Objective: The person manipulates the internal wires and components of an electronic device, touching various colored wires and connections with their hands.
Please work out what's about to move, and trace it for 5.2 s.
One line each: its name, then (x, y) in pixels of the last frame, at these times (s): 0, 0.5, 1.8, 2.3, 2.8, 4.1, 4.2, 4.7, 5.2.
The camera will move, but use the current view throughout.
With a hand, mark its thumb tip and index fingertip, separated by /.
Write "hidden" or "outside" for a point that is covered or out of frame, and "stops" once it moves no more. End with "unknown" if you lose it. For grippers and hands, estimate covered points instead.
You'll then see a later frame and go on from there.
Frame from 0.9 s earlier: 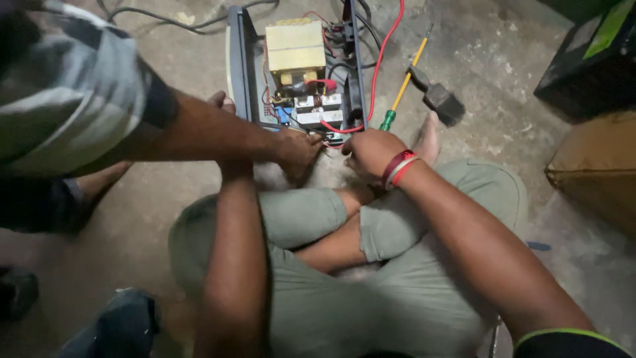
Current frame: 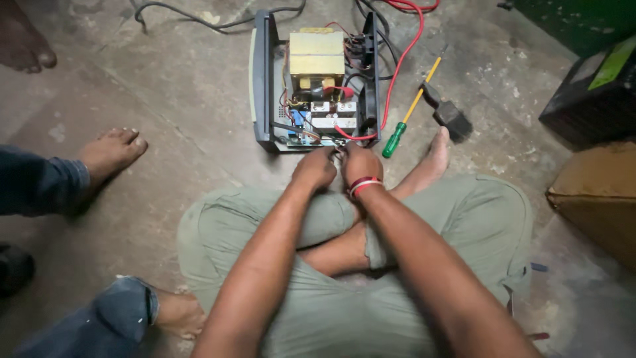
open gray inverter with yellow transformer: (316, 82) (316, 82) (316, 82) (316, 82) (316, 82) (316, 82) (316, 82) (316, 82) (308, 62)
left hand: (328, 164)/(334, 149) (331, 162)/(330, 142) (324, 161)/(331, 141) (325, 162)/(334, 141) (328, 171)/(332, 138) (239, 104)/(194, 83) (236, 95)/(196, 89) (224, 63)/(222, 76) (268, 79)/(253, 68)
right hand: (346, 152)/(347, 150) (340, 147)/(344, 147) (343, 146)/(346, 147) (342, 144)/(345, 145) (348, 149)/(348, 142) (422, 116)/(425, 102) (424, 101)/(436, 84) (401, 60)/(392, 72) (362, 75)/(400, 61)

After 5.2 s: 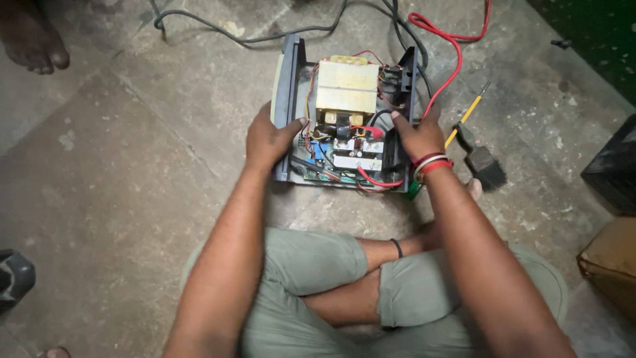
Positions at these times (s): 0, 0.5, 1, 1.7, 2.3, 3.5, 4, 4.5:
left hand: (298, 119)/(282, 102) (281, 108)/(267, 105) (293, 119)/(263, 111) (291, 119)/(262, 114) (293, 107)/(279, 87) (287, 109)/(268, 84) (300, 79)/(277, 56) (317, 125)/(289, 69)
right hand: (396, 116)/(437, 103) (399, 115)/(415, 119) (400, 119)/(413, 124) (400, 126)/(416, 128) (400, 101)/(419, 86) (398, 111)/(406, 81) (480, 90)/(481, 70) (461, 121)/(464, 112)

